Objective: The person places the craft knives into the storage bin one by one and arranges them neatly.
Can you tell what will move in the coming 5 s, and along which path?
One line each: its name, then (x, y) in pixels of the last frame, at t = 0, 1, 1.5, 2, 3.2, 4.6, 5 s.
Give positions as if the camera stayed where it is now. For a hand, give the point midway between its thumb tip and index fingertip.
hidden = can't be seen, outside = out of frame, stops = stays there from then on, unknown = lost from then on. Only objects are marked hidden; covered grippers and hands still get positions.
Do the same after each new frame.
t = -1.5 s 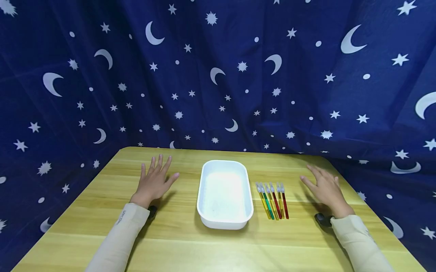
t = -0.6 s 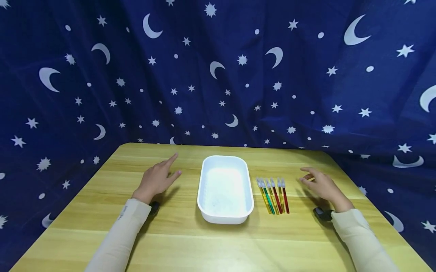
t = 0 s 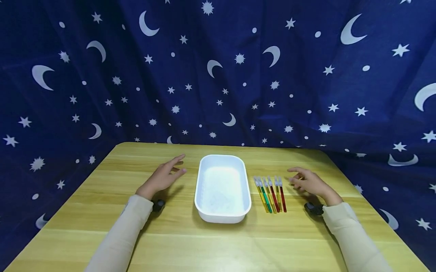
red craft knife with clear cap: (283, 195) (283, 195) (283, 195) (285, 194) (285, 186) (262, 178) (254, 177)
left hand: (188, 163) (206, 163) (207, 166) stops
right hand: (295, 177) (287, 181) (284, 182) (286, 182) (287, 171) (264, 162) (256, 160)

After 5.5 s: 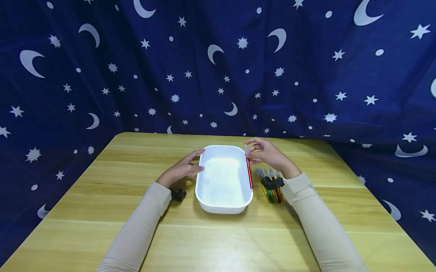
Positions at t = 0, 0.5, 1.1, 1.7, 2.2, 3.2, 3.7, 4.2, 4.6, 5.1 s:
red craft knife with clear cap: (249, 167) (240, 167) (229, 166) (217, 167) (210, 172) (204, 178) stops
right hand: (250, 150) (241, 150) (230, 150) (220, 153) (213, 159) (208, 166) (208, 166) (212, 157) (214, 153) (221, 150)

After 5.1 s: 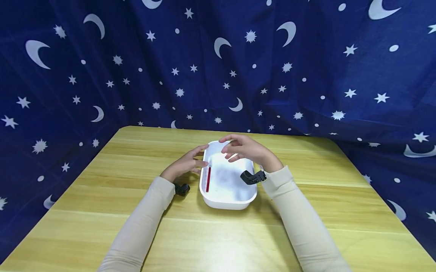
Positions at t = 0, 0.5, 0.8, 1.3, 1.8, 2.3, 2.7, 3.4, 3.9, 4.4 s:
right hand: (227, 146) (234, 144) (242, 143) (256, 142) (268, 138) (280, 141) (285, 146) (289, 153) (289, 160) (288, 166)

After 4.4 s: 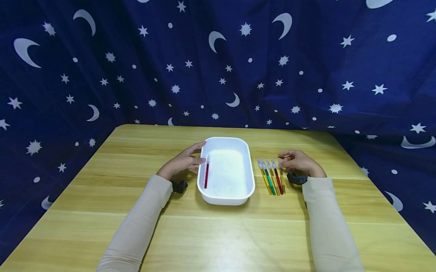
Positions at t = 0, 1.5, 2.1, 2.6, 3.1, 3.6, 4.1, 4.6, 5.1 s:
gold craft knife with clear cap: (282, 177) (283, 169) (281, 163) (275, 160) (268, 159) (258, 159) (248, 161) (238, 163) (230, 164)
right hand: (285, 161) (286, 154) (285, 148) (279, 143) (272, 141) (261, 142) (249, 145) (240, 147) (232, 149)

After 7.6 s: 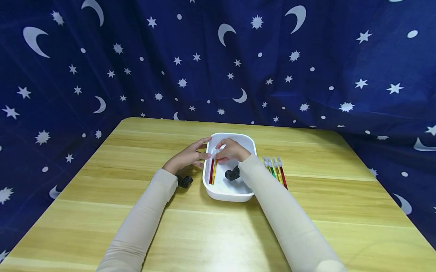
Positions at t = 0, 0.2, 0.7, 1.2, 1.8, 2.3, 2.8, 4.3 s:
right hand: (219, 156) (219, 156) (220, 152) (219, 151) (223, 143) (230, 140) (242, 139) (281, 134)

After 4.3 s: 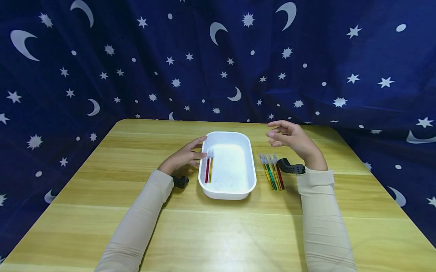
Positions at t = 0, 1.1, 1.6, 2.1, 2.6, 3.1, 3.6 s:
right hand: (275, 131) (281, 142) (282, 149) (282, 154) stops

